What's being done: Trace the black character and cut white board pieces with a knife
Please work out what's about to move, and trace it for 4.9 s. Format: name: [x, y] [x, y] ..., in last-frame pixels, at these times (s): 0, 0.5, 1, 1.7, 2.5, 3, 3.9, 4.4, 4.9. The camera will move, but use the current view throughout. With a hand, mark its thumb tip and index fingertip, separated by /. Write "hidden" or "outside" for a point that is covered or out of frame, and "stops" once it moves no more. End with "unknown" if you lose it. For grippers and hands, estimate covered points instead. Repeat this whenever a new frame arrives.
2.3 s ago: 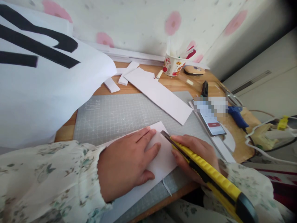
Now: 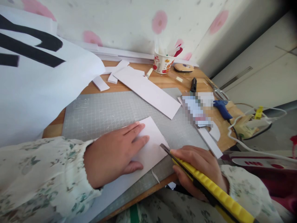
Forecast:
yellow utility knife: [207, 186] [207, 194] [239, 175] [180, 142] [178, 141] [177, 141] [177, 141] [179, 146] [183, 153]
large white foam board piece: [122, 180] [120, 181] [120, 180] [131, 164] [130, 166] [130, 165] [130, 166] [127, 177] [122, 179]
left hand: [140, 163]/[146, 138] [139, 163]/[146, 138] [139, 164]/[146, 139] [145, 169]/[148, 138] [145, 169]/[148, 138] [145, 170]/[148, 138] [144, 170]/[148, 138] [142, 171]/[147, 138] [142, 169]/[146, 138]
right hand: [179, 166]/[171, 155] [183, 172]/[174, 160] [192, 158]/[192, 147] [155, 128]/[154, 121] [155, 128]/[152, 121] [155, 128]/[152, 121] [154, 129]/[152, 122] [155, 132]/[152, 126] [159, 138]/[155, 131]

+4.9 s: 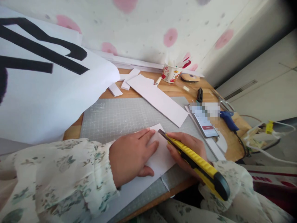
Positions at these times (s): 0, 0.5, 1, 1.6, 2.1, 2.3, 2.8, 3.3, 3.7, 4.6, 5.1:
yellow utility knife: [195, 161] [204, 174] [215, 195] outside [221, 180] [206, 166] [221, 216] [198, 166] [196, 153] [221, 184] [264, 187]
large white foam board piece: [132, 183] [131, 184] [128, 182] [131, 178] [131, 170] [130, 165] [113, 189] [124, 218] [137, 189] outside [133, 211]
left hand: [151, 174]/[155, 144] [152, 171]/[156, 142] [151, 169]/[156, 142] [149, 168]/[156, 142] [152, 153]/[151, 131] [153, 148]/[148, 128] [137, 140]/[132, 133] [156, 154]/[133, 163] [147, 162]/[144, 138] [173, 166]/[155, 170] [157, 146]/[146, 153]
right hand: [170, 145]/[167, 138] [176, 154]/[172, 147] [184, 167]/[179, 159] [195, 197]/[194, 187] [197, 164]/[195, 148] [188, 154]/[183, 139] [180, 191]/[179, 165] [173, 149]/[174, 134] [176, 143]/[179, 133] [191, 166]/[185, 151] [223, 152]/[207, 131]

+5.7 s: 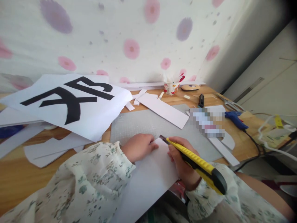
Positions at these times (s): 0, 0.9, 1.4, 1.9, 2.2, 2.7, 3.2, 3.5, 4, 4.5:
yellow utility knife: [195, 161] [184, 166] [182, 173] [196, 188] [204, 190] [207, 154] [183, 151] [181, 150] [179, 151] [178, 157]
large white foam board piece: [144, 183] [142, 187] [144, 186] [141, 186] [142, 186] [140, 161] [131, 158] [129, 155] stops
left hand: [157, 145]/[150, 149] [157, 143]/[150, 150] [156, 142]/[150, 149] [155, 142]/[151, 149] [155, 142]/[150, 149] [156, 134]/[153, 133] [159, 183]/[161, 143] [160, 178]/[161, 147] stops
right hand: [171, 146]/[169, 141] [165, 150]/[164, 144] [167, 156]/[164, 149] [175, 166]/[170, 159] [178, 168]/[174, 159] [184, 143]/[184, 136] [167, 140]/[167, 134] [167, 139]/[166, 134] [164, 141]/[163, 134] [165, 145]/[162, 139]

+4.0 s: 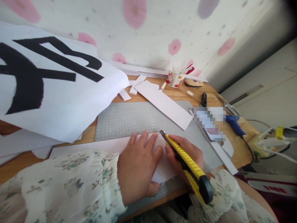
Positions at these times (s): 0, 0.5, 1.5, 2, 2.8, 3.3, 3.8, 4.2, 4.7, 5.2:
yellow utility knife: [187, 163] [187, 171] [198, 203] [202, 222] outside outside [184, 152] hidden hidden hidden
large white foam board piece: [121, 160] [119, 161] [122, 161] [123, 161] [129, 160] [128, 162] [121, 159] [141, 168] [161, 168] [166, 176]
narrow white foam board strip: hidden hidden hidden hidden hidden hidden hidden [194, 159] [202, 160] hidden
left hand: [157, 186]/[160, 151] [158, 186]/[159, 150] [157, 184]/[159, 147] [157, 182]/[162, 147] [156, 181]/[161, 144] [156, 184]/[160, 144] [147, 188]/[158, 138] [161, 190]/[181, 143] [175, 193]/[212, 147] [178, 201]/[221, 158]
right hand: [168, 146]/[167, 138] [170, 153]/[167, 145] [178, 179]/[177, 168] [181, 195]/[181, 180] [178, 209]/[189, 199] [202, 206]/[210, 198] [186, 135]/[177, 127] [207, 148]/[186, 151] [215, 138]/[188, 142] unknown

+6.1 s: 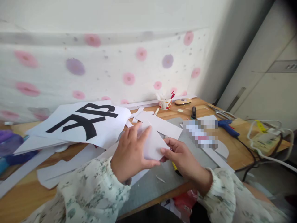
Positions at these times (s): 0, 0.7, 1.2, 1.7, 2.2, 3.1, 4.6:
yellow utility knife: [175, 166] [175, 166] [175, 166] [175, 166] [175, 166] [175, 166] [166, 151]
large white foam board piece: [137, 152] [136, 180] [133, 178] [118, 179] [127, 175] [147, 180] [158, 182]
narrow white foam board strip: hidden [155, 131] [160, 135] [161, 143] [161, 143] [159, 141] [174, 138]
left hand: [156, 159]/[149, 126] [145, 132]/[146, 130] [143, 130]/[142, 132] [112, 122]/[113, 124] [113, 126]/[115, 125] [128, 132]/[128, 132] [134, 175]/[139, 147]
right hand: [158, 150]/[158, 149] [164, 134]/[168, 147] [168, 137]/[170, 147] [150, 213]/[143, 188] [142, 200]/[131, 187] [170, 156]/[166, 148] [169, 157]/[164, 145]

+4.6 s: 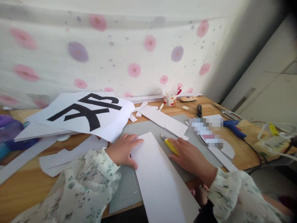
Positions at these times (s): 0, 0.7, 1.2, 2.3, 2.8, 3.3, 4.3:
yellow utility knife: [173, 147] [185, 159] [188, 163] [204, 174] [202, 182] [205, 188] [209, 185]
large white foam board piece: [160, 177] [165, 177] [165, 177] [165, 177] [165, 177] [165, 177] [169, 181]
left hand: [136, 168]/[142, 141] [136, 164]/[136, 148] [31, 197]/[20, 187] [101, 192]/[107, 187] unknown
right hand: [172, 153]/[167, 141] [181, 151]/[175, 140] [182, 150]/[175, 142] [189, 162]/[182, 146] [187, 166]/[180, 150] [189, 170]/[179, 154] [195, 173]/[188, 155]

